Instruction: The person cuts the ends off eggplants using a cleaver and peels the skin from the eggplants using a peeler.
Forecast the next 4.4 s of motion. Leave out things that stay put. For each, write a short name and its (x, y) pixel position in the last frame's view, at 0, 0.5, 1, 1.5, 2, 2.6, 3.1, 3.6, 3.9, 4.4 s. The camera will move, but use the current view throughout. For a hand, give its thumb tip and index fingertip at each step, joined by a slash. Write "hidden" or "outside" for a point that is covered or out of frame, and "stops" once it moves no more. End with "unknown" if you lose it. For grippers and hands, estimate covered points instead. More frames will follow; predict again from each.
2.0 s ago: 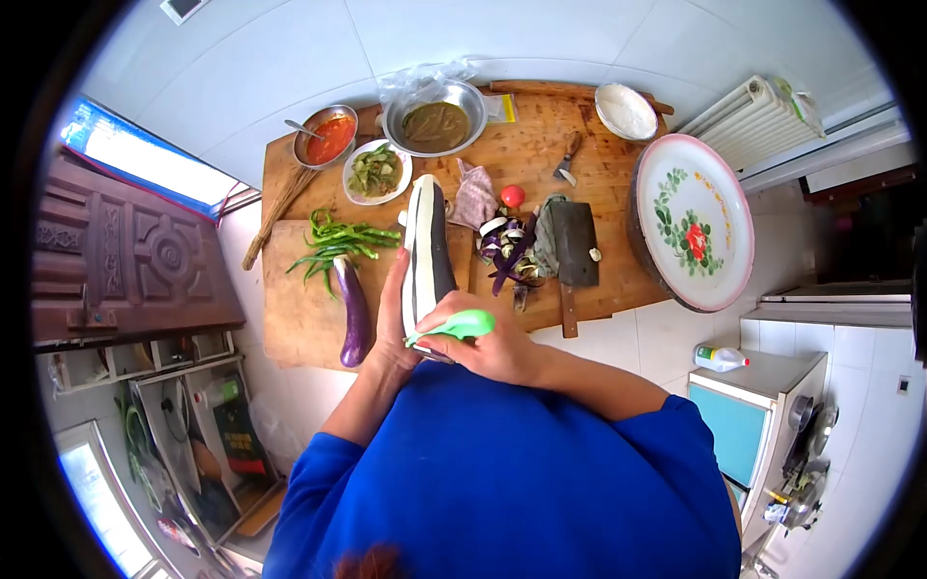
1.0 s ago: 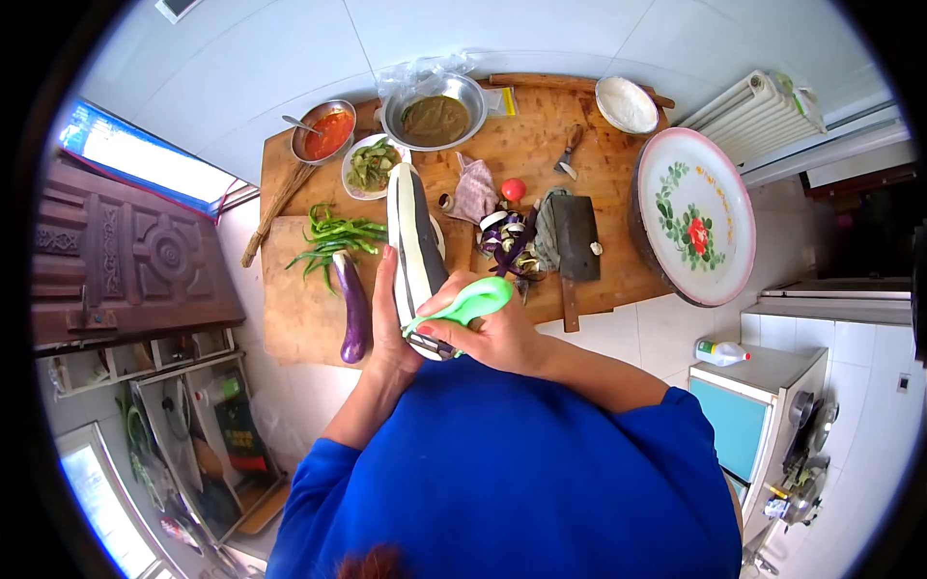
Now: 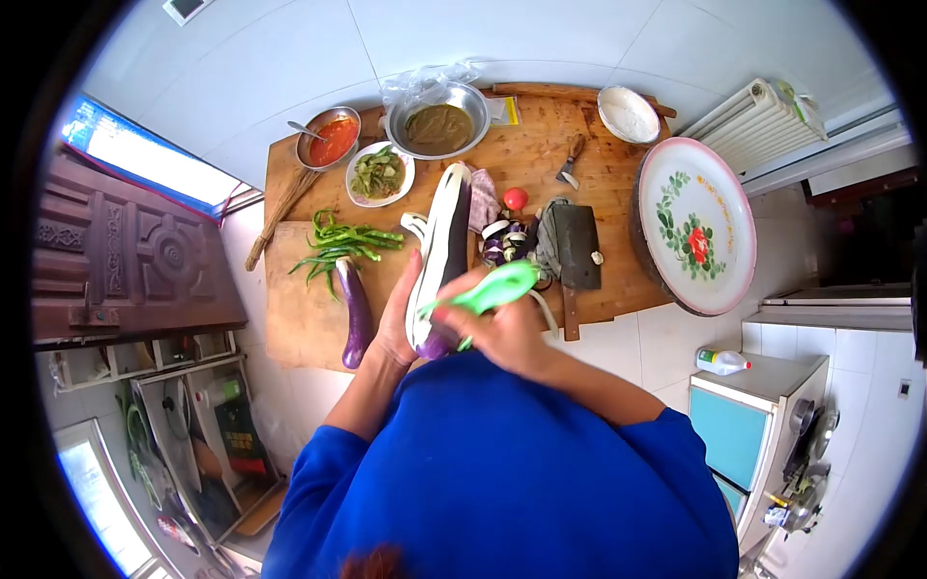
green vegetable peeler: (478, 297) (470, 268) (541, 148) (508, 226) (576, 183) (480, 288) (545, 161) (465, 275) (540, 155) (473, 317)
large straight eggplant: (442, 256) (435, 262) (435, 276) (467, 281) (454, 275) (449, 269) (464, 291) (446, 269) (462, 299) (449, 262)
left hand: (414, 252)/(455, 258) (406, 262)/(453, 262) (408, 275)/(454, 277) (440, 263)/(480, 270) (433, 270)/(483, 275) (425, 254)/(466, 260) (434, 279)/(488, 295) (424, 256)/(465, 262) (429, 284)/(477, 297) (427, 246)/(475, 256)
right hand: (446, 303)/(449, 293) (435, 290)/(437, 280) (516, 154)/(519, 151) (475, 245)/(474, 240) (548, 191)/(549, 185) (448, 308)/(448, 298) (536, 170)/(540, 168) (441, 293)/(442, 281) (515, 166)/(516, 162) (446, 326)/(446, 312)

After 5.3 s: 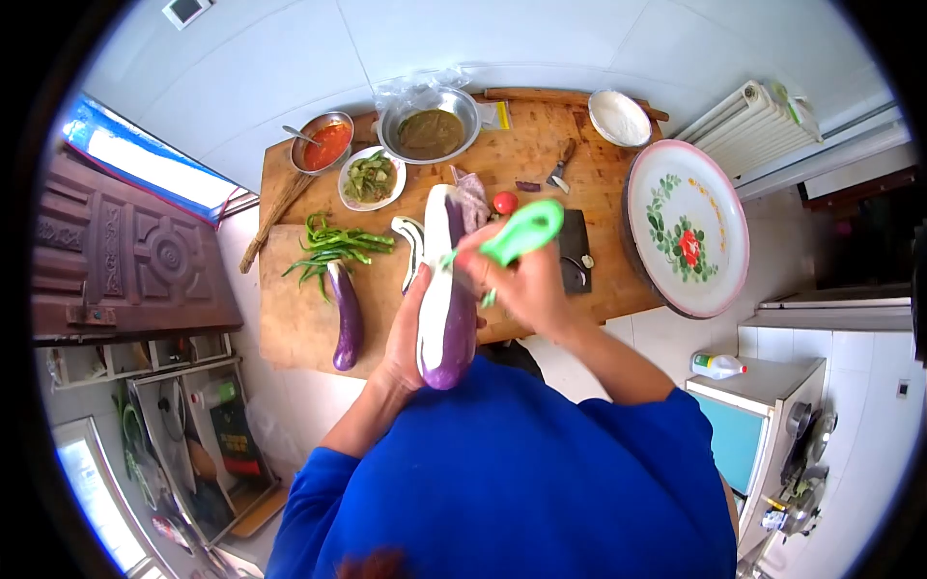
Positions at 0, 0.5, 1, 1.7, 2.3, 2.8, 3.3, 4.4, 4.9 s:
green vegetable peeler: (504, 245) (474, 259) (522, 153) (451, 301) (524, 161) (473, 277) (491, 202) (533, 175) (519, 171)
large straight eggplant: (446, 282) (421, 269) (453, 287) (430, 259) (450, 290) (431, 267) (443, 300) (445, 300) (446, 291)
left hand: (418, 263)/(466, 273) (393, 253)/(438, 254) (427, 271)/(474, 280) (408, 246)/(448, 255) (414, 272)/(471, 286) (406, 239)/(450, 248) (422, 268)/(463, 281) (420, 269)/(468, 282) (418, 267)/(456, 282)
right hand: (454, 271)/(455, 263) (436, 280)/(438, 269) (505, 167)/(510, 162) (421, 321)/(425, 306) (515, 176)/(523, 169) (442, 294)/(441, 278) (459, 220)/(458, 216) (500, 188)/(499, 186) (490, 183)/(483, 176)

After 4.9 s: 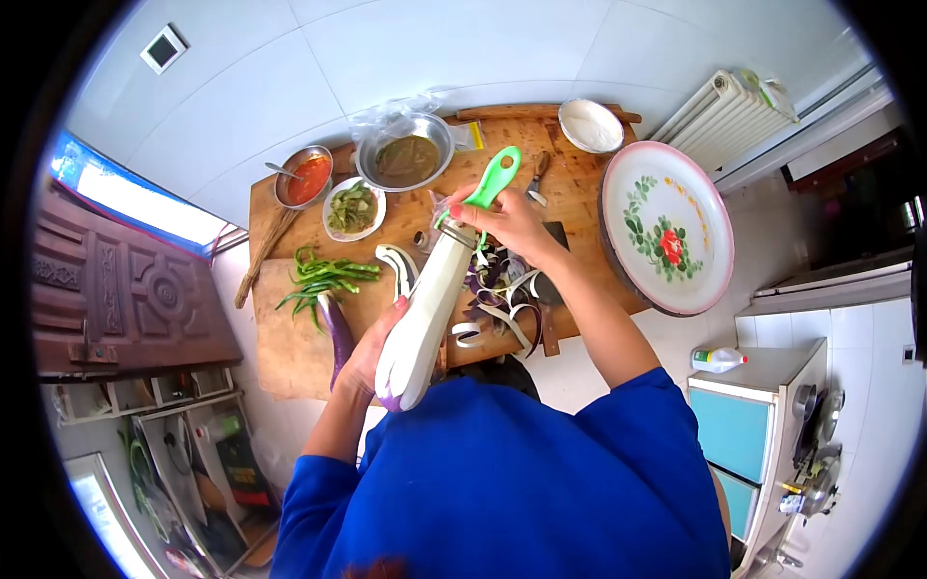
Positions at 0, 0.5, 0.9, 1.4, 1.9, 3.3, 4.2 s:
green vegetable peeler: (484, 193) (519, 195) (478, 257) (500, 247) (511, 245) (492, 252) (538, 236)
large straight eggplant: (426, 314) (401, 288) (347, 278) (361, 282) (380, 289) (375, 277) (291, 315)
left hand: (397, 294)/(436, 305) (373, 283)/(408, 281) (331, 268)/(350, 256) (333, 276)/(356, 258) (341, 284)/(369, 267) (336, 259)/(368, 248) (292, 308)/(281, 304)
right hand: (456, 208)/(450, 201) (496, 207)/(498, 203) (451, 249)/(442, 245) (469, 232)/(453, 231) (481, 232)/(463, 232) (461, 244)/(450, 244) (526, 250)/(536, 251)

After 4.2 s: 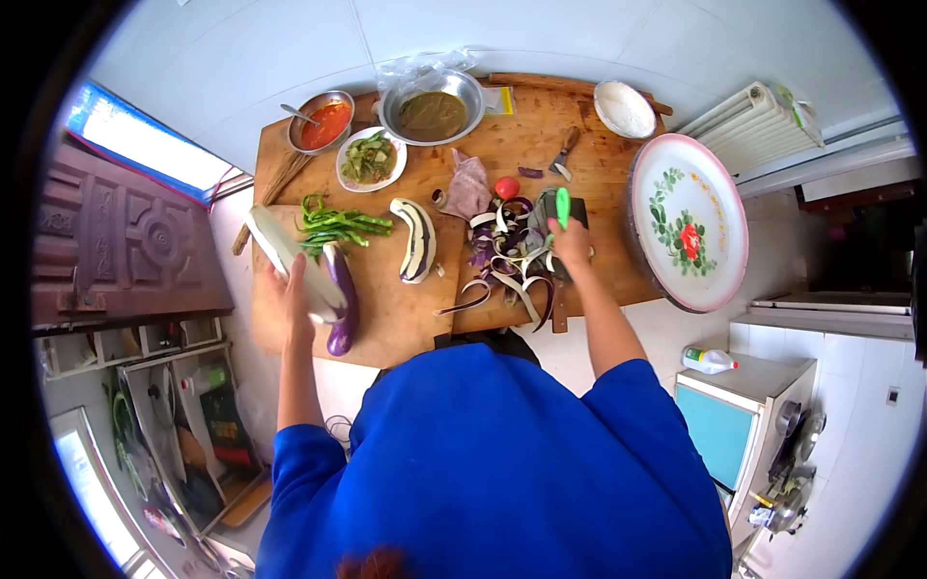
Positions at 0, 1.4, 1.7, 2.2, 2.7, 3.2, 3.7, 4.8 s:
green vegetable peeler: (562, 210) (456, 264) (395, 309) (540, 172) (530, 187) (498, 259) (550, 174) (590, 187)
large straight eggplant: (295, 265) (307, 312) stops
curved tapered eggplant: (343, 298) (356, 295) (385, 284) (417, 280) (473, 283) (475, 242) (494, 278) (484, 245)
left hand: (298, 257)/(285, 252) (348, 272)/(391, 279) (374, 264)/(414, 270) (386, 243)/(443, 261) (429, 247)/(475, 274) (432, 233)/(469, 238) (448, 257)/(485, 281) (435, 230)/(479, 244)
right hand: (548, 222)/(557, 225) (443, 271)/(448, 253) (382, 323)/(384, 310) (527, 175)/(533, 171) (508, 199)/(511, 194) (480, 271)/(479, 263) (522, 193)/(522, 188) (583, 187)/(593, 182)

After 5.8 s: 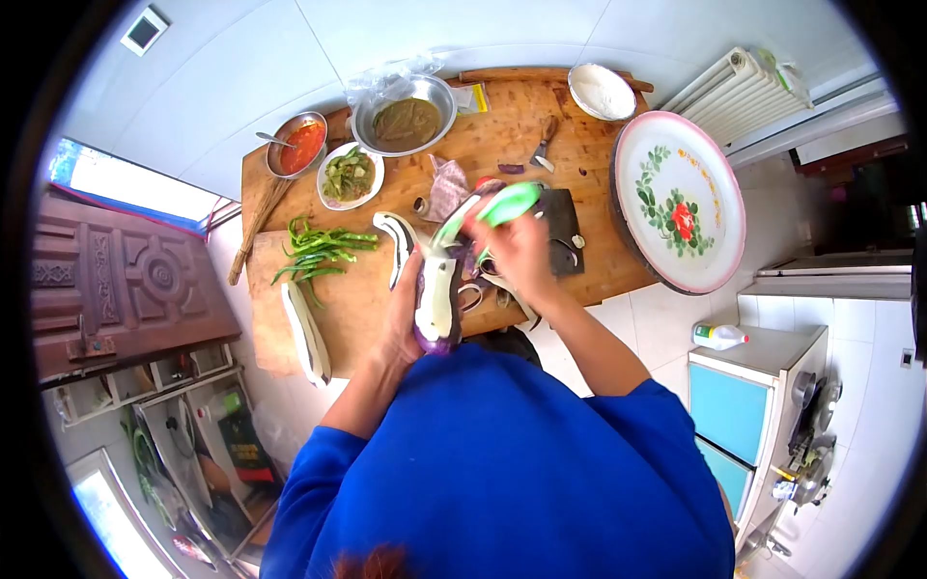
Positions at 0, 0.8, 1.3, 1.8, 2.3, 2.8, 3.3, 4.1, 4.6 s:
green vegetable peeler: (491, 213) (478, 218) (553, 179) (553, 180) (504, 243) (488, 238) (544, 195) (532, 149) (507, 238)
curved tapered eggplant: (442, 272) (448, 285) (442, 267) (441, 269) (434, 265) (443, 282) (415, 259) (418, 283) (428, 250)
left hand: (417, 249)/(459, 271) (417, 250)/(457, 260) (396, 252)/(447, 262) (393, 267)/(446, 271) (396, 259)/(452, 263) (414, 260)/(458, 267) (386, 254)/(426, 249) (404, 271)/(431, 280) (408, 240)/(448, 244)
right hand: (480, 210)/(481, 208) (452, 237)/(453, 236) (531, 184)/(531, 178) (546, 187)/(551, 182) (480, 252)/(474, 245) (463, 252)/(462, 245) (524, 201)/(523, 195) (516, 157)/(519, 148) (480, 256)/(480, 247)

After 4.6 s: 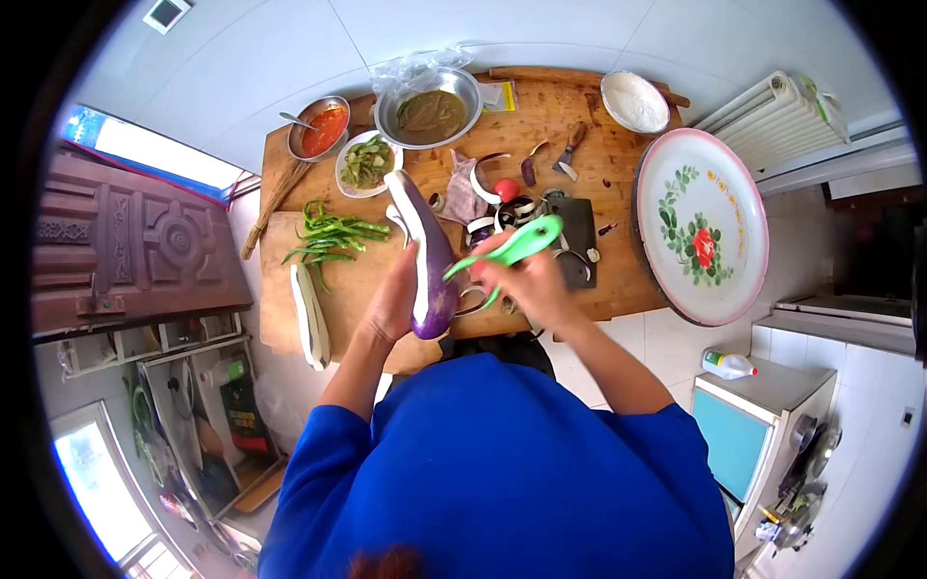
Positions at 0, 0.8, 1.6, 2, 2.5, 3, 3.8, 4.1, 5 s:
green vegetable peeler: (508, 252) (545, 154) (548, 186) (509, 195) (588, 212) (565, 215) (577, 156) (550, 138) (537, 206)
curved tapered eggplant: (430, 253) (460, 254) (452, 212) (395, 171) (439, 173) (426, 147) (428, 132) (433, 129) (500, 256)
left hand: (411, 241)/(452, 249) (439, 236)/(479, 246) (430, 191)/(475, 191) (373, 162)/(416, 145) (391, 143)/(436, 139) (375, 120)/(422, 108) (408, 114)/(436, 115) (433, 123)/(447, 122) (485, 208)/(528, 239)
right hand: (479, 268)/(481, 257) (520, 167)/(519, 160) (513, 183)/(516, 180) (479, 176)/(494, 181) (564, 194)/(567, 195) (539, 201)/(547, 202) (539, 139)/(545, 143) (513, 124)/(522, 125) (521, 217)/(515, 214)

